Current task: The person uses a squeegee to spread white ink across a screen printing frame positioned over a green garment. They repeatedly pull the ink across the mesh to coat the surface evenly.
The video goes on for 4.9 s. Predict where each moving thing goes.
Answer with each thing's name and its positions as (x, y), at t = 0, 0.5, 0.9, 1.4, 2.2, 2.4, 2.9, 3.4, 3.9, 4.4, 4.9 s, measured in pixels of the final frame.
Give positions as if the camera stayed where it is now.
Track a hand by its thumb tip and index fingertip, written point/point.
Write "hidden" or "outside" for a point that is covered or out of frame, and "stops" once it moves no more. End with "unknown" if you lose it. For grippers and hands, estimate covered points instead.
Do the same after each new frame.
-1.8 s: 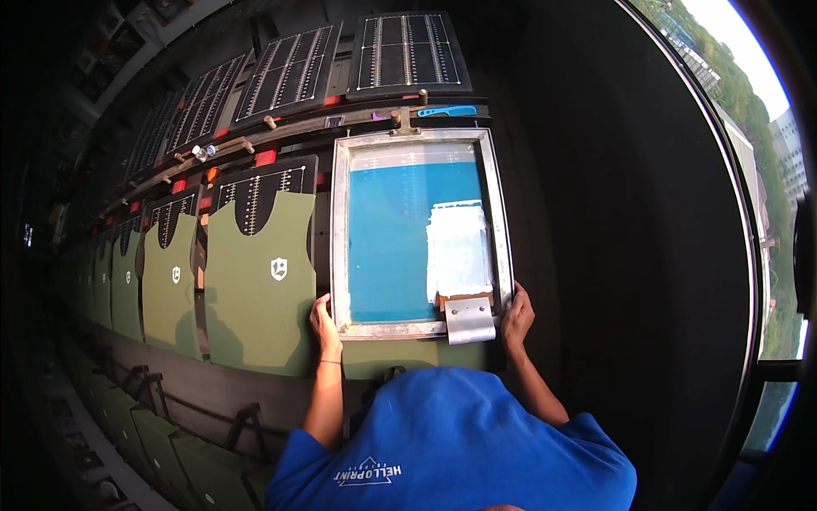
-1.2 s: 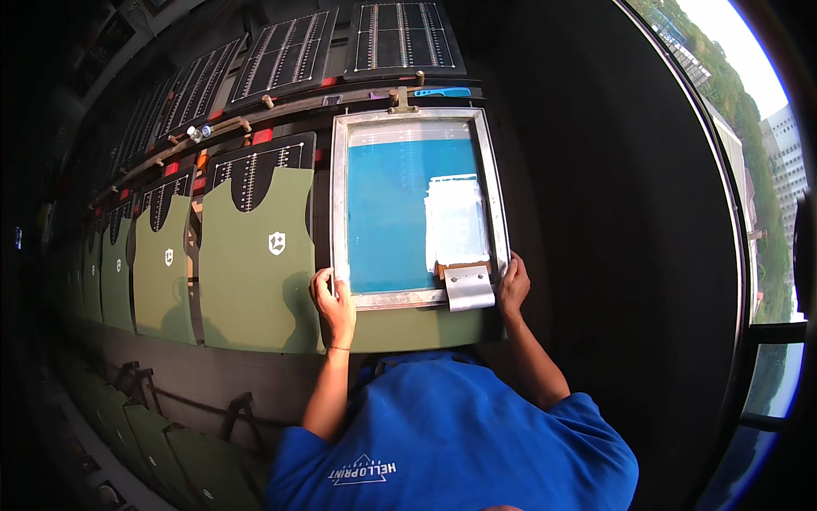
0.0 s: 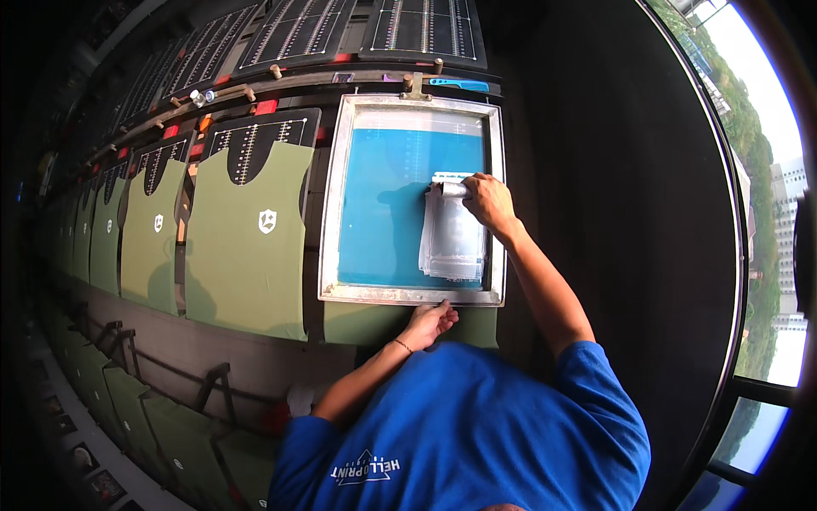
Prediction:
aluminum screen printing frame with blue mesh: (414, 198) (415, 200) (415, 200) (415, 200) (415, 200) (415, 200) (411, 198) (416, 198) (326, 263) (238, 381) (278, 498)
metal-handled squeegee: (454, 189) (455, 279) (462, 202) (457, 288) (457, 290) (460, 296) (455, 290) (463, 291) (407, 352) (331, 392) (290, 471)
left hand: (447, 301)/(451, 309) (443, 318)/(432, 307) (447, 212)/(457, 198) (442, 298)/(450, 283) (444, 302)/(450, 283) (431, 302)/(426, 278) (316, 248)/(324, 254) (310, 242)/(321, 253) (249, 386)/(258, 371) (297, 479)/(297, 463) (383, 500)/(378, 497)
right hand: (467, 200)/(467, 189) (467, 292)/(462, 274) (470, 204)/(464, 200) (464, 292)/(457, 279) (466, 296)/(459, 276) (463, 310)/(457, 283) (506, 264)/(500, 260) (512, 264)/(502, 265) (452, 295)/(438, 289) (326, 320)/(322, 319) (248, 416)/(248, 412)

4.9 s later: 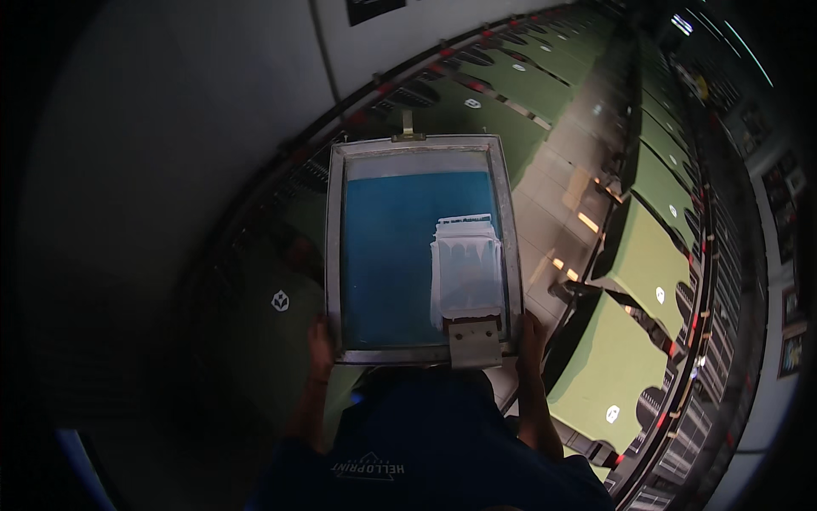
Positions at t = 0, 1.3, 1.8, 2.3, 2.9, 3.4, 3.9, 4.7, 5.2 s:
aluminum screen printing frame with blue mesh: (421, 248) (258, 312) (263, 309) (266, 308) (270, 312) (268, 312) (254, 311) (277, 304) (276, 305)
metal-handled squeegee: (474, 341) (314, 330) (316, 330) (316, 329) (316, 329) (316, 329) (316, 329) (280, 286) (282, 281)
left hand: (326, 322)/(328, 313) (257, 385)/(263, 382) (261, 391)/(269, 382) (257, 390)/(258, 387) (240, 382)/(231, 364) (249, 338)/(246, 342) (313, 371)/(321, 371) (349, 337)/(362, 338) (349, 337)/(361, 339)
right hand: (525, 318)/(521, 311) (356, 271)/(354, 267) (363, 268)/(359, 266) (364, 272)/(362, 271) (366, 273)/(365, 275) (362, 275)/(359, 274) (347, 287)/(345, 272) (302, 278)/(296, 274) (302, 271)/(295, 267)

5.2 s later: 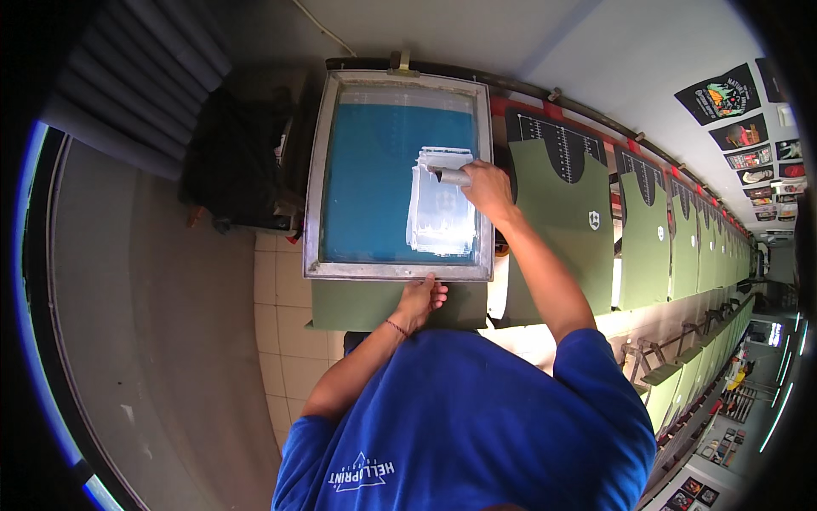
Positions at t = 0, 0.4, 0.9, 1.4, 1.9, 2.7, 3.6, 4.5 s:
metal-handled squeegee: (454, 178) (448, 230) (447, 177) (447, 151) (446, 222) (452, 167) (452, 171) (452, 266)
left hand: (431, 274)/(440, 286) (433, 273)/(442, 285) (433, 273)/(442, 285) (431, 274)/(440, 285) (429, 272)/(439, 285) (438, 178)/(447, 168) (440, 184)/(446, 171) outside
right hand: (469, 186)/(466, 174) (453, 241)/(458, 231) (460, 193)/(457, 177) (463, 160)/(457, 147) (460, 232)/(454, 217) (465, 179)/(457, 166) (464, 179)/(455, 172) (479, 287)/(483, 256)

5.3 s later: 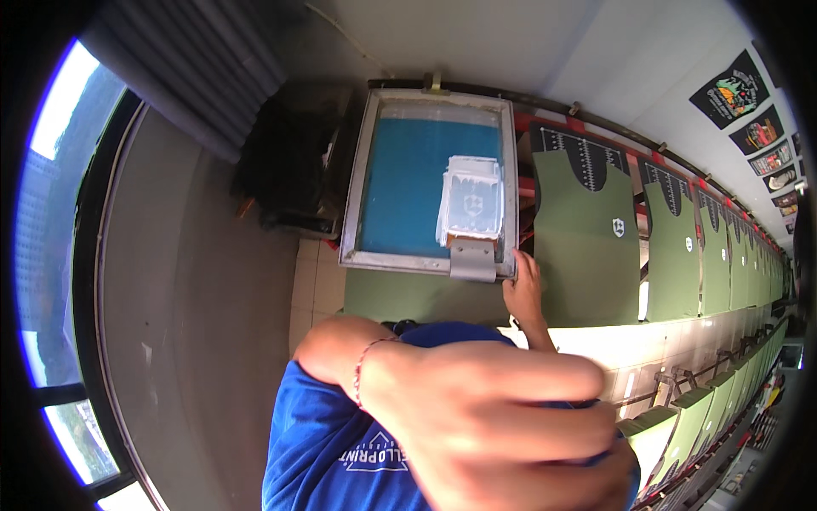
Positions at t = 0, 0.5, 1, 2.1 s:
aluminum screen printing frame with blue mesh: (433, 181) (432, 180) (431, 180) (590, 203)
metal-handled squeegee: (472, 258) (469, 257) (475, 256) (620, 272)
left hand: (562, 460)/(576, 464) (340, 224)/(338, 224) (345, 220)/(348, 228) (524, 242)/(515, 243)
right hand: (515, 276)/(518, 247) (517, 247)/(517, 244) (524, 237)/(516, 235) (646, 257)/(640, 252)

